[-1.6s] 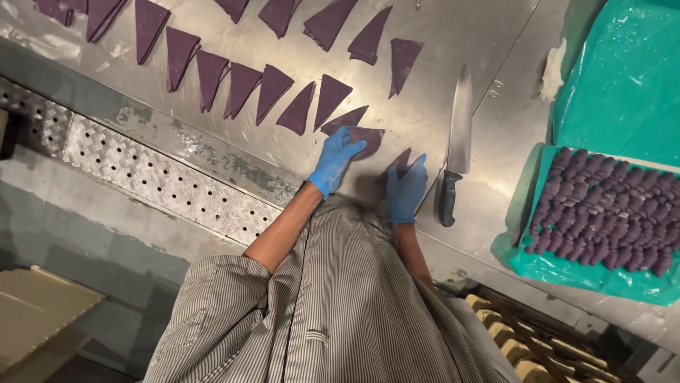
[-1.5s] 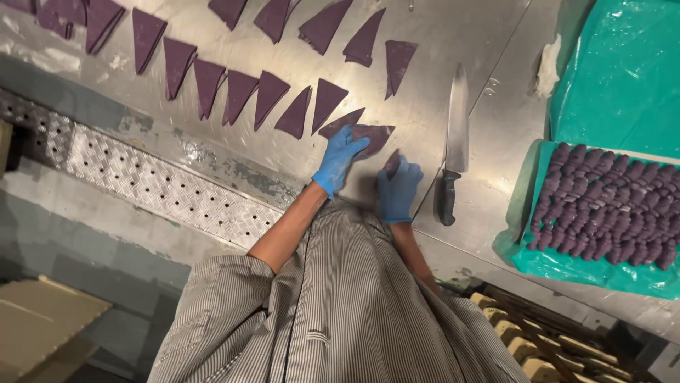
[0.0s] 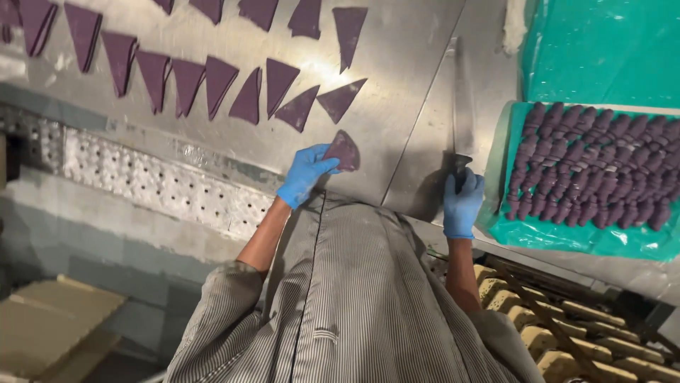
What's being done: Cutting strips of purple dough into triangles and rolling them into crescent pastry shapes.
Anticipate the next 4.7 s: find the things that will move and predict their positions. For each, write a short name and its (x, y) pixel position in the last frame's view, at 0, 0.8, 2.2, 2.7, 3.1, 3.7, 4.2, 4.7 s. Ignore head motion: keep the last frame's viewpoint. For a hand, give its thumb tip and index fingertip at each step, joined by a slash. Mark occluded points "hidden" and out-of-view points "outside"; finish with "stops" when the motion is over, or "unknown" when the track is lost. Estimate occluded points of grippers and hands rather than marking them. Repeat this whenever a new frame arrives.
purple dough piece: (343, 151) (359, 170) (332, 122) (344, 137) (346, 128) (346, 123) (353, 101) (356, 83)
left hand: (336, 161)/(339, 149) (352, 177)/(357, 172) (322, 126)/(330, 115) (339, 178)/(338, 176) (348, 184)/(347, 152) (358, 181)/(352, 146) (359, 179)/(355, 143) (360, 177)/(356, 140)
right hand: (452, 177)/(466, 168) (356, 182)/(361, 164) (363, 129)/(338, 141) (351, 129)/(348, 126) (349, 123)/(347, 120) (348, 111)/(346, 113) (362, 45)/(360, 51) outside/(367, 12)

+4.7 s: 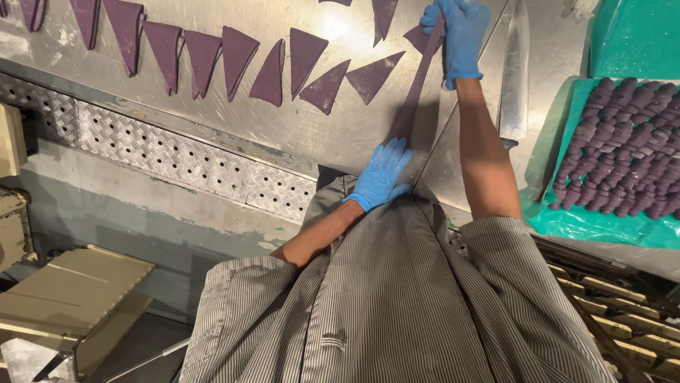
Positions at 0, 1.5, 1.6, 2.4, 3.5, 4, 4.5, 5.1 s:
purple dough piece: (415, 90) (405, 122) (405, 121) (403, 119) (404, 117) (404, 119) (404, 116) (407, 113)
left hand: (409, 188)/(409, 149) (381, 151)/(379, 146) (384, 148)/(381, 142) (386, 156)/(382, 145) (386, 151)/(394, 141) (389, 147)/(394, 137) (391, 143)/(398, 127) (398, 134)/(406, 119)
right hand: outside/(439, 8) (404, 163)/(404, 155) (402, 158)/(406, 150) (397, 160)/(403, 152) (401, 154)/(401, 145) (401, 149)/(402, 140) (402, 145)/(402, 134) (405, 137)/(407, 124)

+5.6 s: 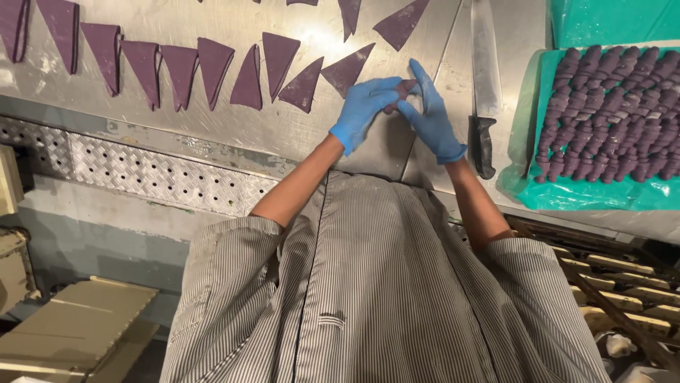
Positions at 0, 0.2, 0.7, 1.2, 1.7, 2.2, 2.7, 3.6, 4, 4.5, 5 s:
purple dough piece: (402, 94) (404, 102) (412, 122) (415, 128) (418, 133) (432, 132) (467, 127) outside outside outside outside
purple dough piece: (401, 24) (401, 24) (401, 24) (401, 24) (401, 24) (401, 24) (401, 24) (401, 24) (401, 24) outside (436, 73)
left hand: (394, 96)/(399, 83) (391, 100)/(402, 91) (404, 135)/(414, 112) (405, 138)/(411, 113) (409, 144)/(418, 123) (419, 141)/(426, 116) (456, 136)/(464, 109) (430, 79)/(431, 58) (389, 58)/(382, 41) (405, 1)/outside (433, 90)/(437, 68)
right hand: (399, 105)/(416, 62) (412, 109)/(412, 70) (424, 129)/(423, 89) (428, 137)/(433, 93) (434, 139)/(440, 96) (448, 134)/(459, 95) (480, 136)/(497, 99) outside/(575, 1) outside (573, 52)/(567, 52) (441, 65)/(422, 70)

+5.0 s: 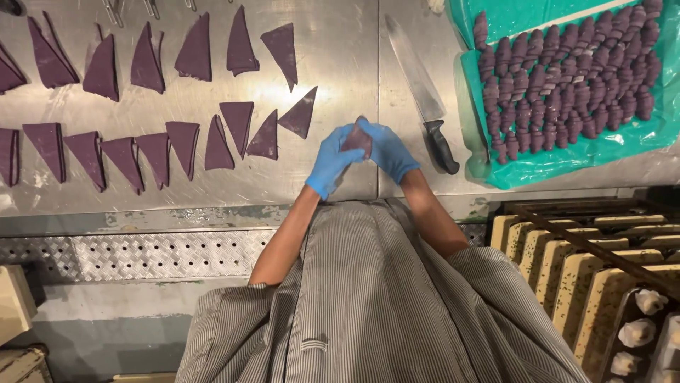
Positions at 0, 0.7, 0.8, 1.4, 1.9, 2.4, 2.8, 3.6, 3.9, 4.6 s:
purple dough piece: (358, 138) (347, 129) (345, 128) (341, 106) (336, 82) (337, 102) (340, 115) (337, 115) stops
left hand: (363, 150)/(361, 130) (362, 178)/(350, 146) (367, 177)/(357, 144) (373, 168)/(361, 138) (373, 167)/(361, 136) (363, 164)/(356, 131) (334, 150)/(336, 137) (340, 137)/(337, 122) (331, 138)/(331, 128) (344, 137)/(340, 126)
right hand: (365, 124)/(352, 132) (346, 119)/(344, 123) (346, 118)/(343, 123) (340, 65)/(335, 70) (335, 1)/(329, 10) (366, 112)/(365, 98) (370, 147)/(360, 138) (354, 137)/(355, 132) (360, 142)/(357, 134) (352, 136)/(354, 127)

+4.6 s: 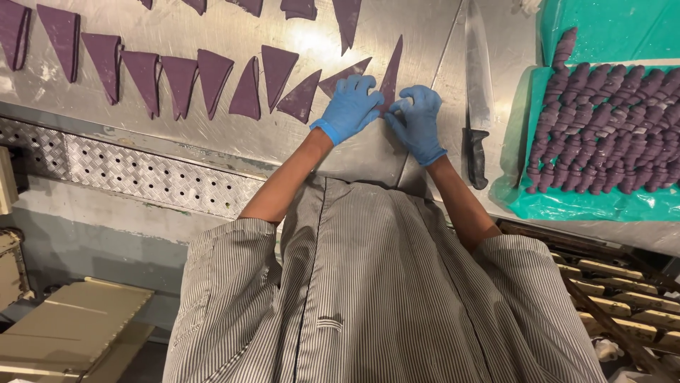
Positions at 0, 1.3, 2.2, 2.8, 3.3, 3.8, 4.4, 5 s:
purple dough piece: (389, 85) (390, 84) (390, 72) (416, 103) (427, 123) (429, 131) (434, 135) (462, 113)
left hand: (378, 115)/(378, 102) (382, 112)/(384, 95) (384, 99)/(406, 81) (394, 103)/(407, 95) (415, 130)/(422, 112) (412, 130)/(419, 109) (418, 130)/(423, 107) (435, 110)/(445, 88)
right hand: (387, 117)/(394, 109) (388, 110)/(388, 98) (390, 100)/(397, 86) (420, 108)/(421, 69) (429, 127)/(437, 83) (434, 128)/(445, 85) (440, 127)/(454, 86) (459, 113)/(472, 74)

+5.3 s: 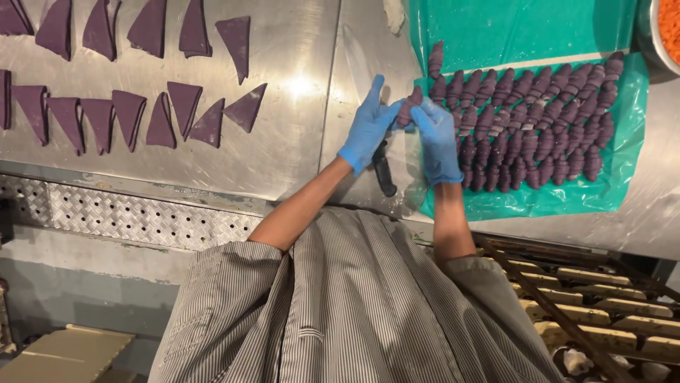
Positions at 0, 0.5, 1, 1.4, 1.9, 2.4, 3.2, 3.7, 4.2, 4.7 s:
purple dough piece: (409, 107) (459, 49) (466, 44) (460, 61) stops
purple dough piece: (245, 109) (245, 109) (245, 109) (266, 98) (224, 130) (232, 137) (223, 128) (259, 132) (249, 122) (255, 110)
purple dough piece: hidden hidden hidden hidden hidden (271, 130) (262, 25) stops
left hand: (396, 104)/(382, 81) (289, 113)/(277, 100) (256, 111)/(238, 93) (276, 117)/(267, 103) (268, 136)/(280, 123) (265, 136)/(273, 129) (252, 128)/(258, 125) (298, 154)/(289, 141) (300, 180)/(292, 145) (306, 178)/(298, 142)
right hand: (413, 110)/(404, 104) (453, 49)/(468, 64) (466, 45)/(479, 50) (362, 115)/(369, 102) (270, 144)/(283, 127) (292, 134)/(287, 142) (296, 96)/(304, 89) (290, 120)/(283, 123) (284, 115)/(279, 118) (286, 94)/(283, 96)

